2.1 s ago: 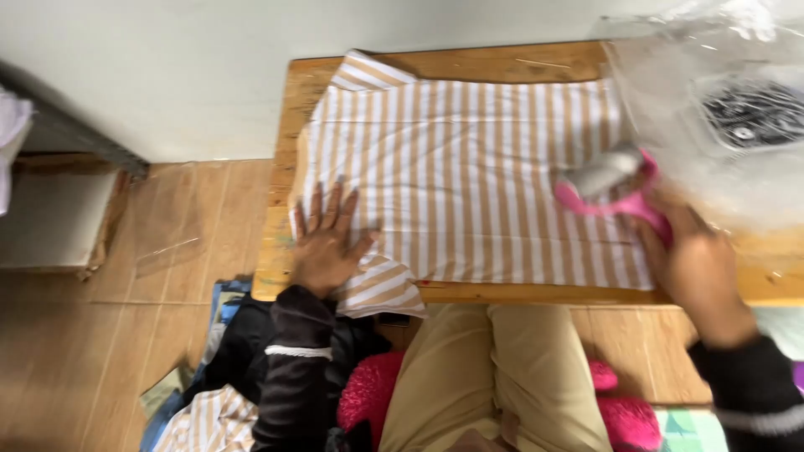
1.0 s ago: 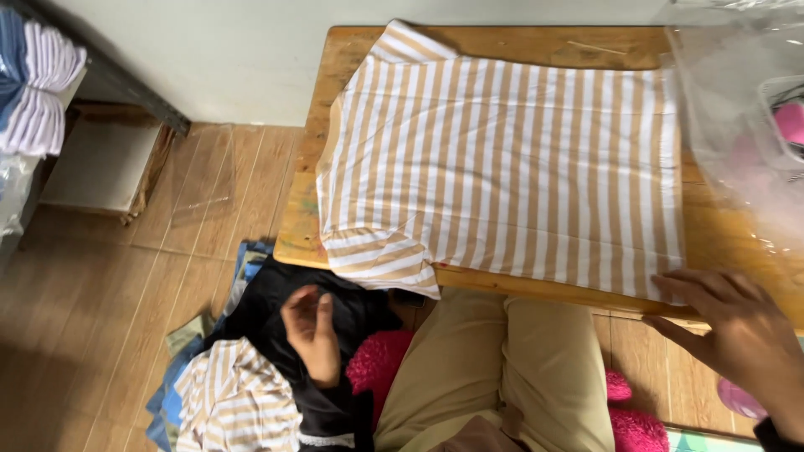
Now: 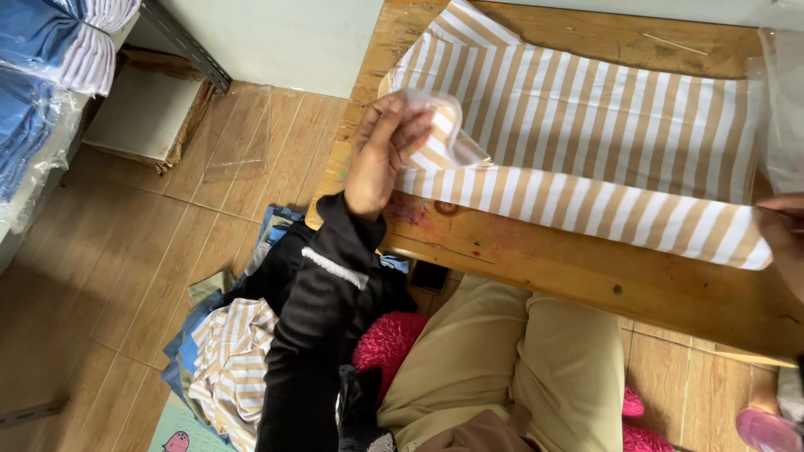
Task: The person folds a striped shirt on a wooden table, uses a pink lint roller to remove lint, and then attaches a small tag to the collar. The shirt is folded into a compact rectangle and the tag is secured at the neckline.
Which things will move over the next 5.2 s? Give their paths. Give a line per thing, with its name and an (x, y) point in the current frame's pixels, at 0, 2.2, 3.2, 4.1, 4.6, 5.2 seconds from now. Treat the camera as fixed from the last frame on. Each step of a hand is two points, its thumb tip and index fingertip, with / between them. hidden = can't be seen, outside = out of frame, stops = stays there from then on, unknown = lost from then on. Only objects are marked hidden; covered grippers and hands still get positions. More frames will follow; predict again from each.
tan and white striped shirt: (572, 144) (560, 156) stops
pink lint roller: hidden (759, 158) (419, 103) (581, 73) (702, 160) (764, 174)
left hand: (397, 108)/(406, 98) (444, 232)/(409, 178) (427, 187)/(382, 126) (446, 196)/(440, 136) (594, 121)/(590, 84) (608, 122)/(595, 82)
right hand: (761, 211)/(754, 208) (749, 284)/(733, 233) (450, 134)/(449, 101) (625, 108)/(627, 70) (736, 213)/(754, 169) (788, 228)/(795, 185)

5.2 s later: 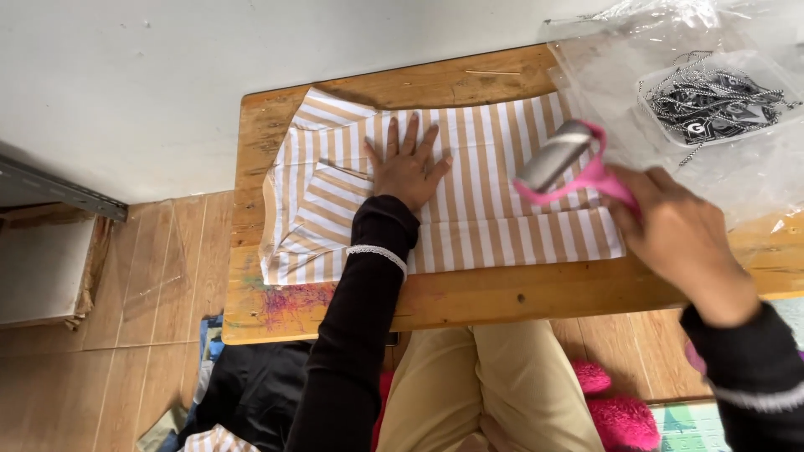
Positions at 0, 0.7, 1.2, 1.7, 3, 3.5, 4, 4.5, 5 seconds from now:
tan and white striped shirt: (446, 191) (446, 191) (446, 191) (446, 191) (478, 197) (441, 198) (447, 216) (444, 217) (405, 229)
pink lint roller: (572, 169) (655, 142) (722, 119) (717, 122) hidden hidden hidden hidden hidden
left hand: (451, 157)/(433, 124) (465, 165)/(448, 124) (498, 258)/(489, 261) (497, 256)/(490, 267) (314, 109)/(309, 100) (291, 102)/(286, 104) (264, 233)/(261, 225) (305, 238)/(293, 222) (266, 263)/(266, 247)

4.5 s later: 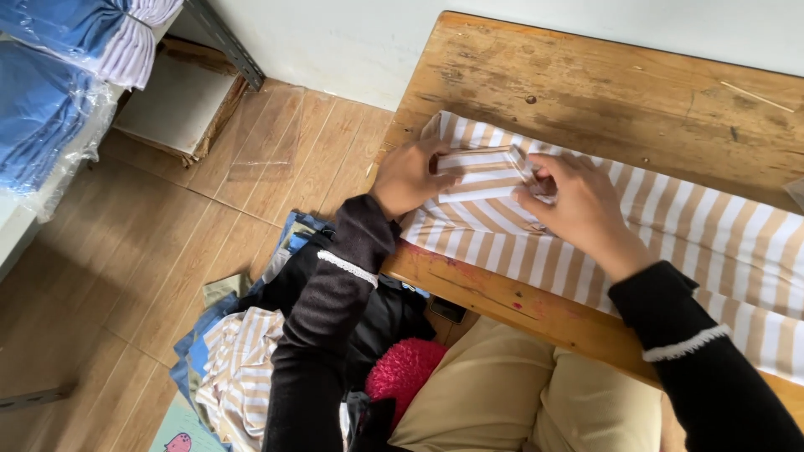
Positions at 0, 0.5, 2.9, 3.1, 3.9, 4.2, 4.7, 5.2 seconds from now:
tan and white striped shirt: (616, 232) (591, 228) (608, 235) stops
pink lint roller: hidden hidden hidden hidden (490, 229) (663, 298) (789, 288) outside
left hand: (458, 185)/(452, 163) (424, 194)/(434, 178) (430, 228)/(414, 181) (395, 198)/(377, 148) (439, 229)/(430, 159) (511, 233)/(505, 176) (583, 208)/(586, 162) (589, 211)/(592, 164)
right hand: (518, 196)/(528, 164) (586, 252)/(568, 237) unknown

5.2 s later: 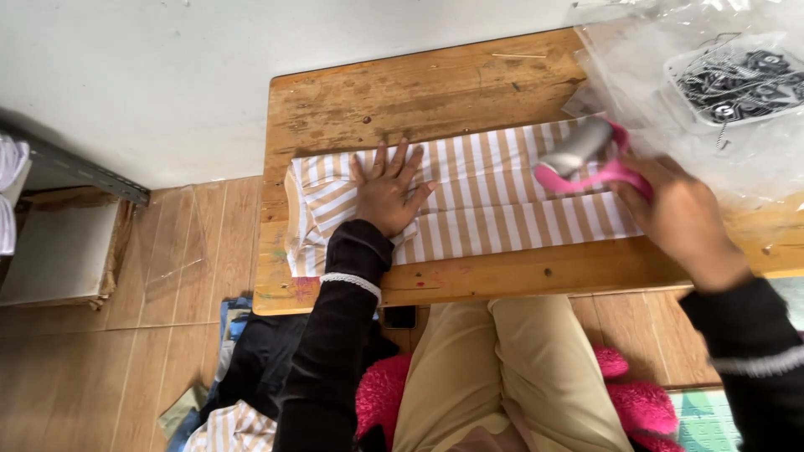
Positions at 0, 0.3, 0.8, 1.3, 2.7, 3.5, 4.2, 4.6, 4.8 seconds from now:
tan and white striped shirt: (465, 198) (465, 198) (465, 198) (465, 198) (456, 199) (468, 197) (466, 245) (455, 238) (455, 240)
pink lint roller: (590, 163) (612, 223) outside hidden hidden (708, 108) stops
left hand: (430, 183)/(421, 148) (432, 183)/(421, 148) (433, 182)/(419, 144) (310, 190)/(326, 185) (326, 213)/(314, 177) (416, 252)/(413, 217) (460, 314)/(462, 292) (503, 337)/(522, 335) (497, 352)/(476, 327)
right hand: (620, 186)/(620, 161) (645, 261)/(654, 228) outside unknown

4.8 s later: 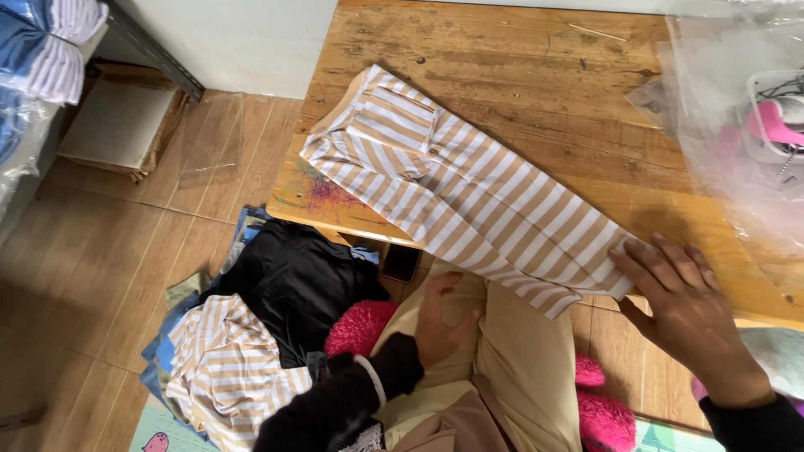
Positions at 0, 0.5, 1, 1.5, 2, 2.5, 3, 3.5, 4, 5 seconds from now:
tan and white striped shirt: (471, 198) (479, 222) (449, 210) (396, 151) (399, 157) (389, 153) (398, 159) (393, 157) (441, 140) (440, 139)
left hand: (474, 306)/(462, 277) (512, 333)/(474, 287) (447, 303)/(440, 302) (330, 135)/(302, 100) (321, 142)/(313, 111) (319, 111)/(310, 104) (334, 123)/(318, 101) (369, 180)/(356, 142) (448, 139)/(447, 101) (429, 246)/(431, 225)
right hand: (619, 294)/(617, 252) (620, 299)/(621, 277) (596, 197)/(587, 179) (384, 81)/(384, 72) (390, 83)/(383, 50) (389, 91)/(385, 73) (381, 112)/(370, 71) (443, 123)/(439, 110) (430, 198)/(432, 155) unknown

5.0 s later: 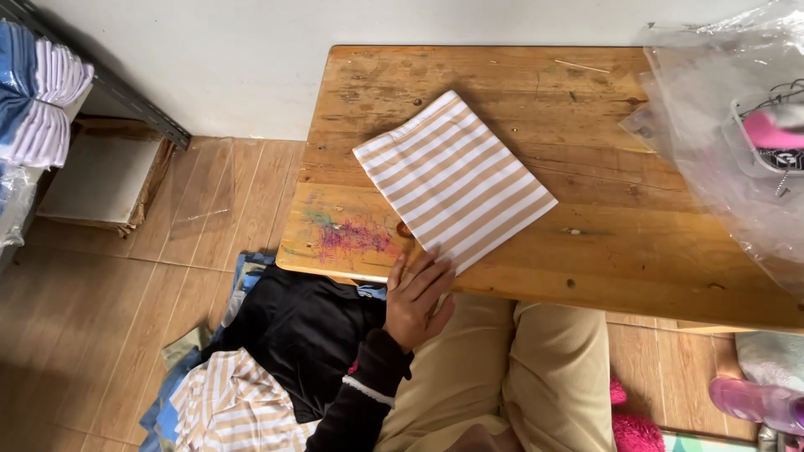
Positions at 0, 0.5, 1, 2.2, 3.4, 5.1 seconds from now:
pink lint roller: (774, 128) (500, 226) (369, 147) (575, 246) (649, 225) (651, 219)
left hand: (456, 294)/(457, 273) (439, 296)/(438, 282) (425, 289)/(427, 279) (459, 155)/(473, 131) (473, 144)/(485, 125) (456, 254)/(446, 222)

